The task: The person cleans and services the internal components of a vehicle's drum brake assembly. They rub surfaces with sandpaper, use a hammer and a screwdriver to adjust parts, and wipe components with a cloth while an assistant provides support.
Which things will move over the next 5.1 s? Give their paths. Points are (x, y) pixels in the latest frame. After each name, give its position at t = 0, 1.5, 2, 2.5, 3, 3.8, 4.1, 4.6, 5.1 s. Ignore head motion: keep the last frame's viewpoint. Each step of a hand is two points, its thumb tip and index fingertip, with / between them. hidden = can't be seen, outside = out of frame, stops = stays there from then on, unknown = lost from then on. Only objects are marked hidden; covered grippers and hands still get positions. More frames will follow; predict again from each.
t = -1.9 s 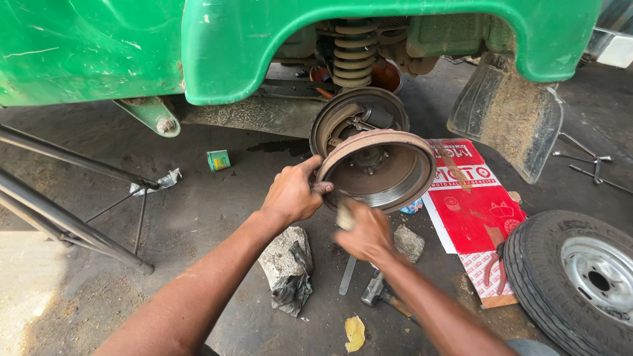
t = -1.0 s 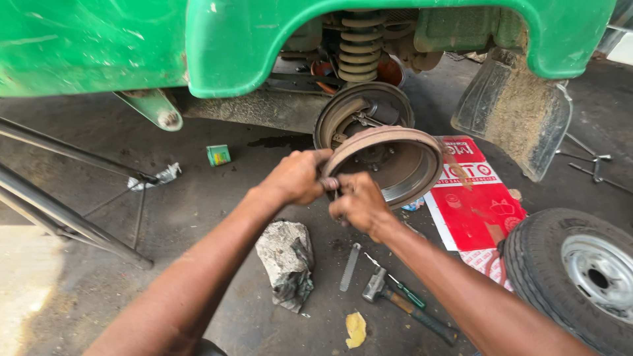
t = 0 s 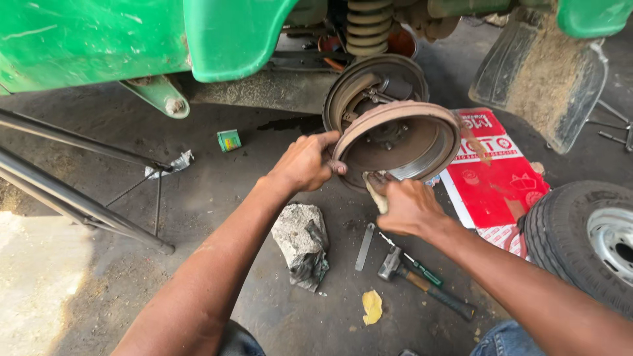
piece of red sandpaper: (376, 190) (365, 176) (359, 160) (361, 175) (367, 173) (357, 158) (356, 164) (363, 177) (360, 155)
right hand: (378, 210)/(359, 174) (371, 190)/(368, 178) (354, 162)/(347, 158) (367, 175)/(359, 168) (364, 174)/(359, 170) (360, 164)/(357, 156) (360, 168)/(354, 162) (368, 177)/(356, 165) (363, 161)/(357, 155)

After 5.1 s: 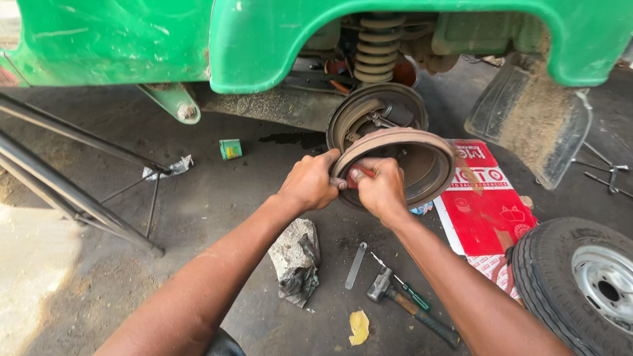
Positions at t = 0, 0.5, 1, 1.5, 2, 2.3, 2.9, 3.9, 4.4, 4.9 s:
piece of red sandpaper: (358, 175) (384, 191) (400, 188) (384, 177) (397, 193) (389, 191) (356, 188) (395, 190) (391, 198) (386, 193)
left hand: (343, 182)/(336, 167) (371, 155)/(355, 139) (368, 155)/(354, 148) (364, 205)/(366, 210) (358, 188)/(324, 176) (355, 162)/(336, 157) (348, 170)/(332, 166) (348, 172)/(330, 168) stops
right hand: (360, 181)/(355, 176) (384, 198)/(385, 189) (401, 194)/(397, 188) (394, 182)/(391, 182) (407, 212)/(391, 199) (392, 218)/(382, 201) (364, 187)/(362, 189) (390, 205)/(390, 198) (381, 220)/(382, 203) (383, 209)/(379, 202)

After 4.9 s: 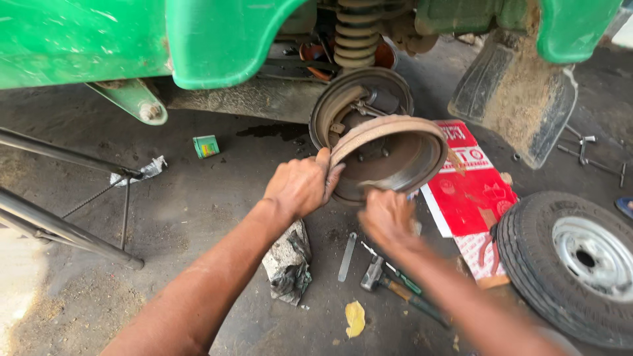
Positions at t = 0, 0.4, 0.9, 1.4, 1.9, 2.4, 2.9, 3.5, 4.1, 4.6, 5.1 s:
piece of red sandpaper: (374, 186) (405, 177) (344, 179) (342, 183) (349, 165) (350, 165) (346, 169) (343, 184) (365, 188) stops
left hand: (341, 167)/(321, 163) (340, 169)/(319, 164) (333, 172)/(316, 161) (329, 181)/(319, 171) (323, 180)/(317, 172) (327, 181)/(322, 171) (325, 183)/(321, 168) (324, 185)/(318, 172) (324, 182)/(315, 171) (319, 185)/(313, 170) (322, 181)/(315, 169)
right hand: (372, 202)/(367, 196) (391, 200)/(395, 208) (350, 173)/(345, 165) (349, 185)/(343, 180) (354, 160)/(347, 162) (347, 157)/(346, 154) (347, 159)/(342, 154) (345, 185)/(342, 176) (371, 206)/(363, 198) (365, 204)/(355, 186) (374, 204)/(367, 197)

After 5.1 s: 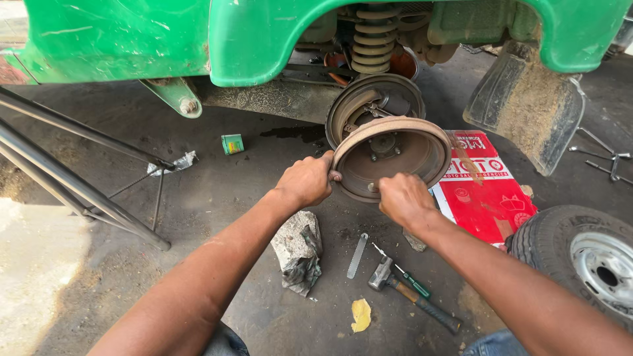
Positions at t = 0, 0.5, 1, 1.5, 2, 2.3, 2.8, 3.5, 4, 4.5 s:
rusty round brake drum: (392, 159) (393, 162) (414, 159) (398, 163) (390, 163) (399, 163) stops
piece of red sandpaper: (374, 187) (404, 174) (418, 176) (403, 146) (428, 161) (427, 181) (409, 184) (355, 201) (352, 202) (404, 184)
left hand: (334, 176)/(329, 164) (350, 163)/(334, 148) (358, 143)/(348, 138) (333, 185)/(340, 187) (390, 203)/(401, 205) (370, 214)/(355, 220) (349, 186)/(334, 171) (389, 143)/(378, 119) (385, 142)/(373, 121) (383, 143)/(373, 118)
right hand: (383, 202)/(378, 195) (402, 176)/(397, 168) (416, 174)/(414, 168) (404, 145)/(398, 135) (435, 167)/(426, 160) (433, 191)/(427, 179) (411, 235)/(406, 188) (339, 226)/(355, 190) (329, 220)/(343, 196) (399, 214)/(395, 183)

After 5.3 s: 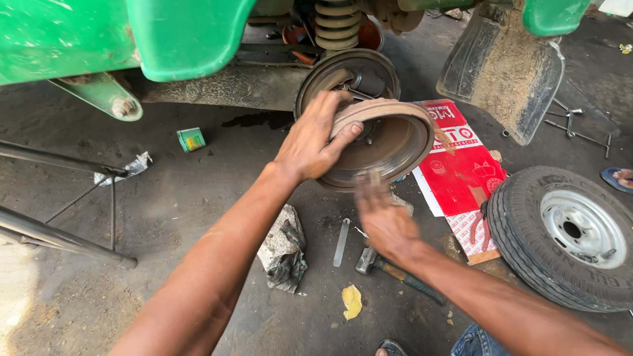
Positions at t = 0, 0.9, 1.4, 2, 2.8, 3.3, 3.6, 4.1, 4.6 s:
piece of red sandpaper: (370, 179) (331, 177) (372, 177) (371, 177) (370, 172) (370, 133) (336, 205) (339, 172) (344, 189)
left hand: (359, 129)/(347, 98) (353, 133)/(342, 107) (352, 138)/(343, 111) (348, 139)/(340, 114) (350, 136)/(339, 111) (354, 122)/(337, 88) (379, 126)/(350, 81) (363, 123)/(338, 97) (364, 119)/(339, 94)
right hand: (379, 216)/(364, 172) (304, 207)/(306, 176) (382, 202)/(365, 168) (387, 199)/(368, 165) (385, 206)/(374, 175) (377, 131)/(371, 126) (346, 220)/(335, 187) (343, 176)/(330, 172) (358, 203)/(357, 200)

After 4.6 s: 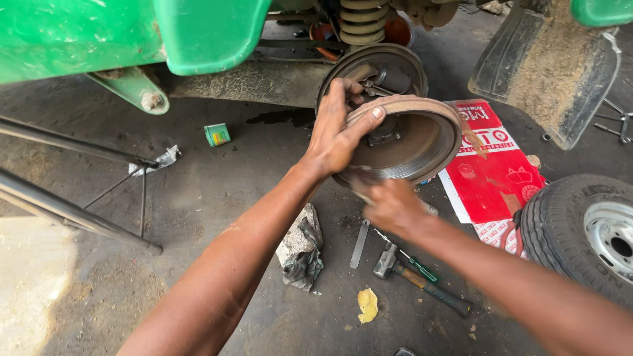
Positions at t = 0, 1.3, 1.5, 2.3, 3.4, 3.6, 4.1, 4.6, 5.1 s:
rusty round brake drum: (399, 143) (398, 140) (395, 145) (393, 146) (386, 146) (385, 144) (388, 146) (393, 145) (396, 148)
piece of red sandpaper: (361, 188) (358, 175) (374, 142) (360, 159) (447, 234) (446, 235) (441, 240) (442, 237) (433, 218)
left hand: (381, 116)/(358, 91) (380, 113)/(360, 97) (379, 115)/(360, 94) (378, 119)/(357, 88) (389, 232)/(396, 181) (391, 234)/(392, 188) (398, 233)/(395, 195) (458, 218)/(436, 209) (442, 216)/(416, 187)
right hand: (375, 203)/(374, 199) (358, 185)/(354, 173) (371, 153)/(356, 134) (369, 154)/(358, 153) (463, 225)/(444, 214) (462, 232)/(441, 229) (455, 234)/(434, 232) (456, 229)/(441, 229) (445, 213)/(432, 218)

